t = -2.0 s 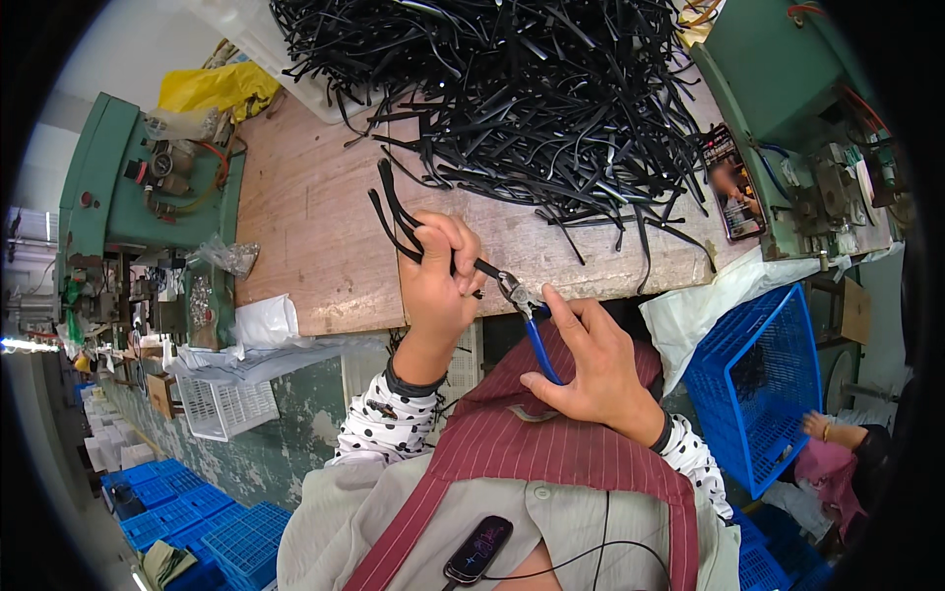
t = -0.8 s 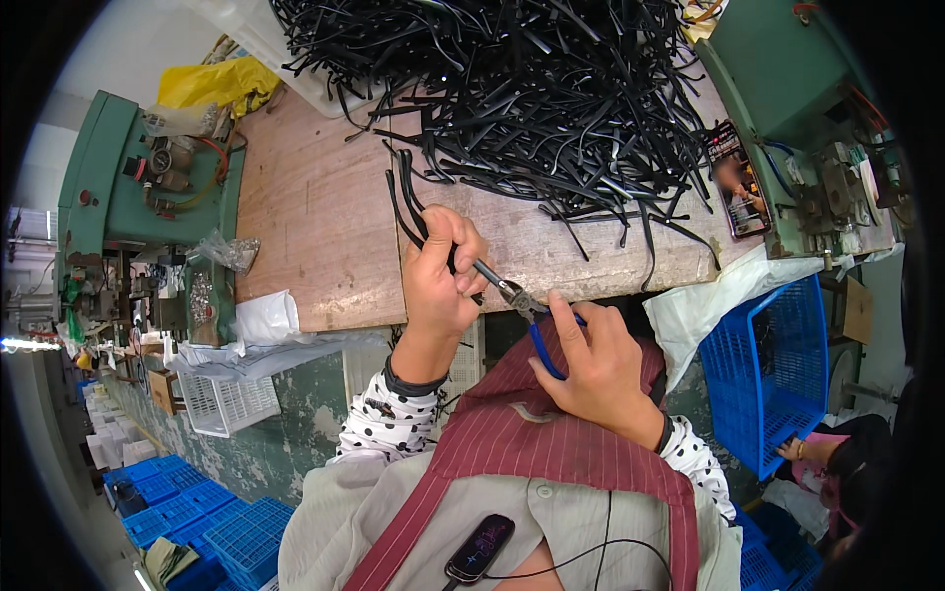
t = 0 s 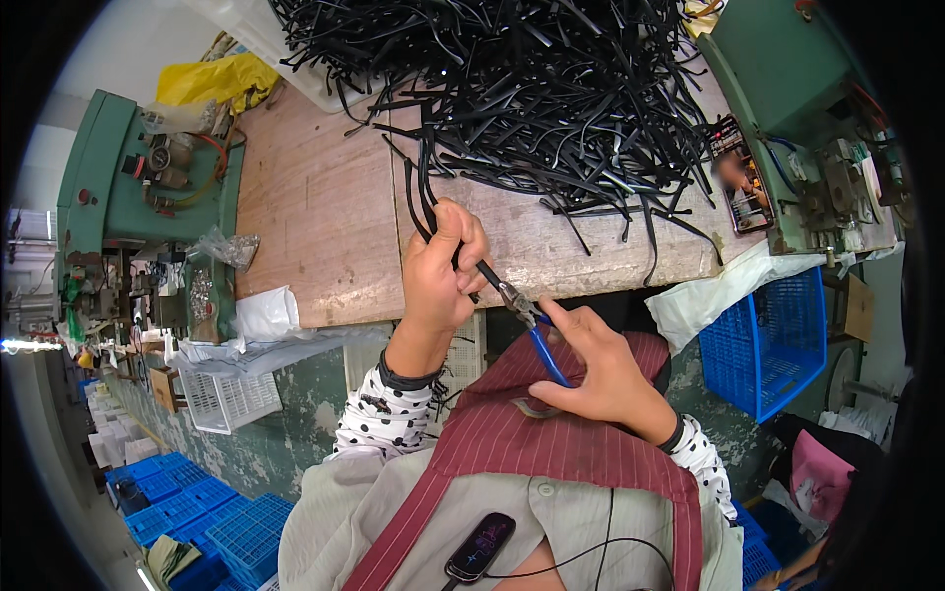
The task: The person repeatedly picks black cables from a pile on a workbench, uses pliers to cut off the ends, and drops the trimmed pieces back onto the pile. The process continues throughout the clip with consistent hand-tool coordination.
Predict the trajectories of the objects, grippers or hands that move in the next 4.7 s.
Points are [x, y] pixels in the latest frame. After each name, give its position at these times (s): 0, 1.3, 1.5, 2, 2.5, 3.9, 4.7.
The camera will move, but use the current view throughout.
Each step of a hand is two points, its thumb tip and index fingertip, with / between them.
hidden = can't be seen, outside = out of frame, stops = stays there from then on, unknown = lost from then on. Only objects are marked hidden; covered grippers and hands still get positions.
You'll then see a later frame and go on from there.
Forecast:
blue-handled cutting pliers: [529, 318] [545, 332] [543, 314] [533, 316] [536, 324] [541, 321] [530, 327]
bunch of black cable strips: [436, 226] [417, 234] [427, 225] [426, 246] [442, 236] [446, 165] [429, 259]
left hand: [435, 198]/[463, 232] [428, 216]/[438, 226] [420, 209]/[455, 235] [425, 235]/[469, 256] [439, 216]/[473, 253] [463, 161]/[458, 150] [438, 247]/[472, 271]
right hand: [537, 390]/[543, 297] [533, 382]/[553, 294] [540, 377]/[561, 294] [536, 377]/[551, 291] [540, 398]/[547, 306] [540, 361]/[568, 295] [531, 391]/[549, 304]

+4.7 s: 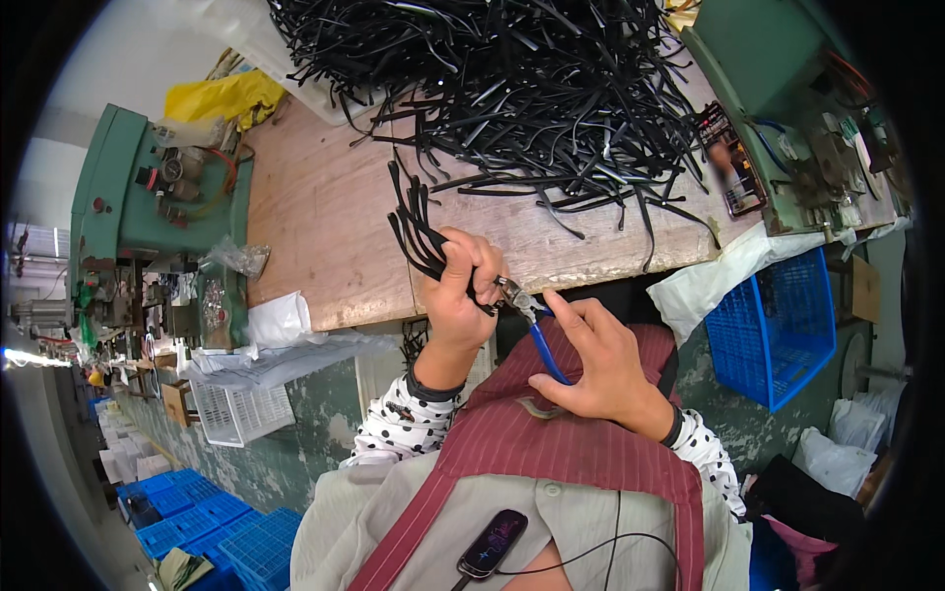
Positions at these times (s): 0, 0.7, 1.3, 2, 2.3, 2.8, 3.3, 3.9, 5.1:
blue-handled cutting pliers: [532, 315] [538, 321] [542, 317] [562, 308] [552, 309] [531, 307] [534, 319] [535, 313] [532, 309]
bunch of black cable strips: [431, 251] [458, 244] [459, 226] [433, 217] [422, 230] [422, 246] [441, 237] [440, 247] [438, 237]
left hand: [439, 239]/[473, 262] [462, 226]/[482, 265] [477, 216]/[487, 209] [460, 216]/[443, 194] [443, 226]/[451, 224] [428, 239]/[467, 254] [442, 222]/[472, 254] [445, 229]/[475, 257] [416, 226]/[456, 246]
right hand: [537, 379]/[548, 290] [555, 375]/[555, 295] [554, 367]/[564, 292] [562, 363]/[581, 289] [555, 364]/[569, 288] [535, 378]/[547, 286] [545, 393]/[544, 300] [551, 364]/[553, 291] [538, 373]/[549, 286]

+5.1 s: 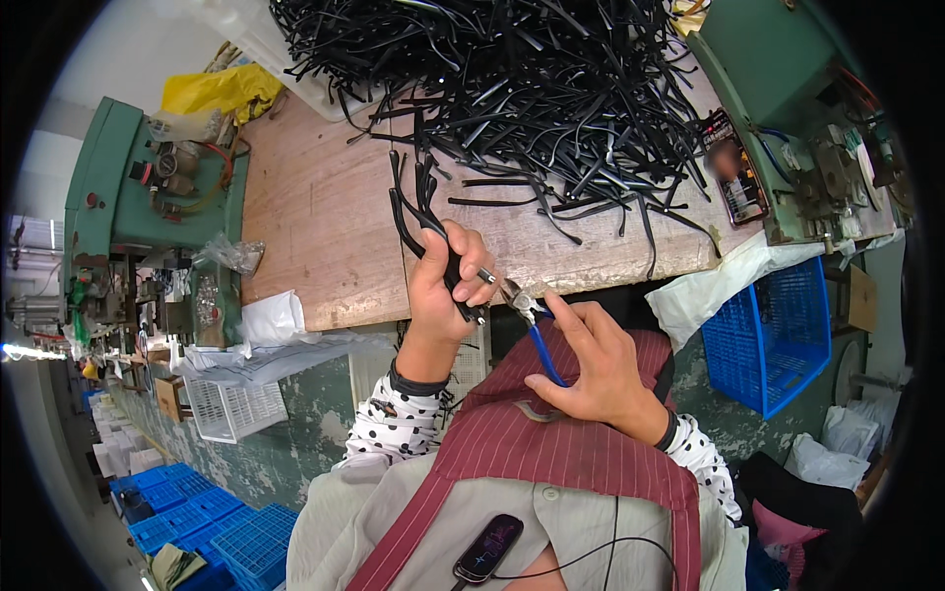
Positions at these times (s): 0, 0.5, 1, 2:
blue-handled cutting pliers: [530, 315] [532, 316] [535, 327] [549, 331]
bunch of black cable strips: [436, 239] [435, 256] [466, 241] hidden
left hand: [414, 228]/[454, 249] [443, 260]/[477, 262] [456, 224]/[481, 261] [519, 199]/[539, 183]
right hand: [534, 380]/[548, 293] [530, 386]/[546, 295] [547, 389]/[552, 304] [554, 382]/[567, 306]

